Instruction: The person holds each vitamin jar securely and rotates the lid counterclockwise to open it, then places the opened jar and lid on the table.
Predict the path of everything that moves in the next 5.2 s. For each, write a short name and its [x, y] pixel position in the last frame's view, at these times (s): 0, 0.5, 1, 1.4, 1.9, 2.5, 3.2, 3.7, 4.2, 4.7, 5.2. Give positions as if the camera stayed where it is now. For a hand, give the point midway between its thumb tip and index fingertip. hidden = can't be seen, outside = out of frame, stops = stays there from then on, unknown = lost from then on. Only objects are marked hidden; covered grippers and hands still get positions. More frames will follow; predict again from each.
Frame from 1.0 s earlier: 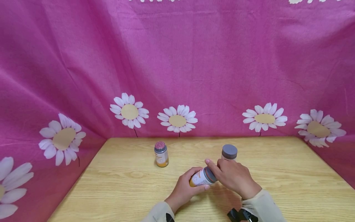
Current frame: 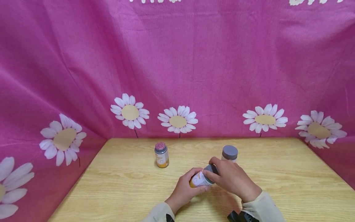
vitamin jar with pink seal: [200, 179] [200, 178] [200, 178] [201, 178] [200, 172] [196, 160] [195, 157] stops
gray lid with orange inner rim: [212, 171] [213, 172] [214, 171] [216, 170] [216, 169] [220, 177] [227, 186] [230, 187] [228, 190] [227, 192] [227, 192]
left hand: [208, 174] [208, 174] [208, 174] [207, 174] [204, 168] [200, 158] [198, 153] stops
right hand: [207, 167] [207, 170] [209, 170] [212, 169] [213, 168] [218, 177] [224, 185] [227, 186] [226, 188] [225, 192] [226, 191]

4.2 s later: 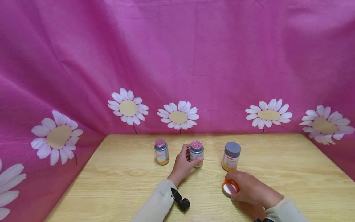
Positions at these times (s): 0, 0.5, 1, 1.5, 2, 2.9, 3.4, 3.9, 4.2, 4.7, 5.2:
gray lid with orange inner rim: [231, 188] [229, 190] [230, 191] [230, 191] [230, 192] [229, 195] stops
unsealed vitamin jar with red logo: [231, 160] [231, 160] [231, 160] [231, 160] [231, 160] [231, 160] [231, 160] [232, 161] [226, 165] [215, 176] [203, 188]
gray lid with orange inner rim: [233, 149] [233, 149] [233, 149] [233, 149] [233, 149] [233, 149] [233, 149] [231, 149] [225, 153] [215, 161] [203, 171]
left hand: [199, 149] [199, 149] [199, 150] [197, 148] [196, 139] [224, 156] [227, 153] [227, 154] [224, 157] [214, 165] [204, 171]
right hand: [228, 187] [227, 190] [228, 190] [226, 189] [226, 184] [234, 176] [238, 155] [230, 146] [225, 151] [213, 160] [202, 168]

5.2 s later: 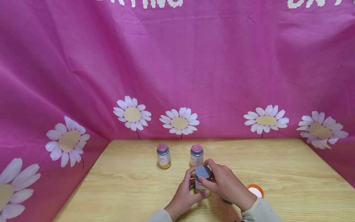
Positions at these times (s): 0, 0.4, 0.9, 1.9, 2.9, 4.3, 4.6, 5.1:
gray lid with orange inner rim: [203, 173] [204, 173] [208, 175] [211, 181] stops
left hand: [204, 174] [205, 176] [206, 176] [211, 186] [211, 187] stops
right hand: [202, 170] [202, 172] [205, 171] [210, 177] [207, 177] [206, 173] [210, 176] [209, 179]

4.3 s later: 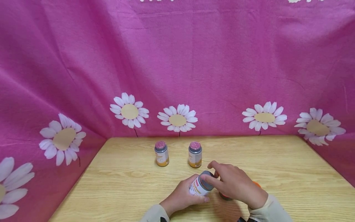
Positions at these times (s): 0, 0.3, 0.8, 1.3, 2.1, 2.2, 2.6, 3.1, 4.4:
right hand: [205, 171] [209, 174] [208, 177] [205, 178] [208, 172] [208, 174] [207, 176] [207, 178] [205, 177]

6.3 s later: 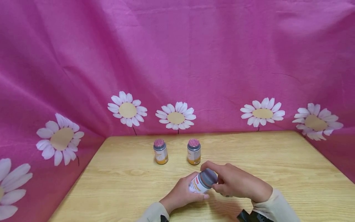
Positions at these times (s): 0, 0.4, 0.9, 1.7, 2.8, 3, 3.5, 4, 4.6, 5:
unsealed vitamin jar with red logo: [199, 184] [199, 184] [198, 185] [198, 185] [198, 184] [198, 185] [198, 184] [199, 184] [199, 182] [195, 171]
gray lid with orange inner rim: [209, 177] [207, 177] [208, 177] [209, 178] [207, 177] [207, 177] [208, 176] [210, 177] [216, 171] [218, 180]
left hand: [208, 183] [208, 182] [208, 185] [208, 184] [209, 182] [208, 183] [208, 183] [208, 183] [206, 181] [200, 165]
right hand: [207, 177] [207, 167] [206, 173] [203, 179] [207, 171] [206, 173] [206, 175] [208, 176] [214, 169] [216, 179]

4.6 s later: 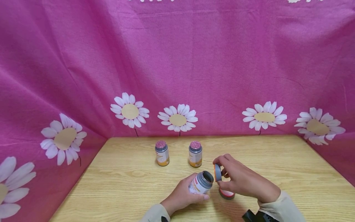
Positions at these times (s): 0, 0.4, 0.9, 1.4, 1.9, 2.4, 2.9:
vitamin jar with pink seal: [195, 154] [195, 154] [195, 154] [195, 154] [189, 150] stops
unsealed vitamin jar with red logo: [201, 184] [197, 173] [214, 158] [214, 159] [210, 155] stops
gray lid with orange inner rim: [217, 173] [220, 182] [219, 194] [209, 192] stops
left hand: [208, 183] [202, 167] [218, 156] [218, 155] [212, 152] [207, 153] [189, 165]
right hand: [216, 172] [217, 181] [220, 193] [212, 191] [211, 188] [210, 185] [214, 180]

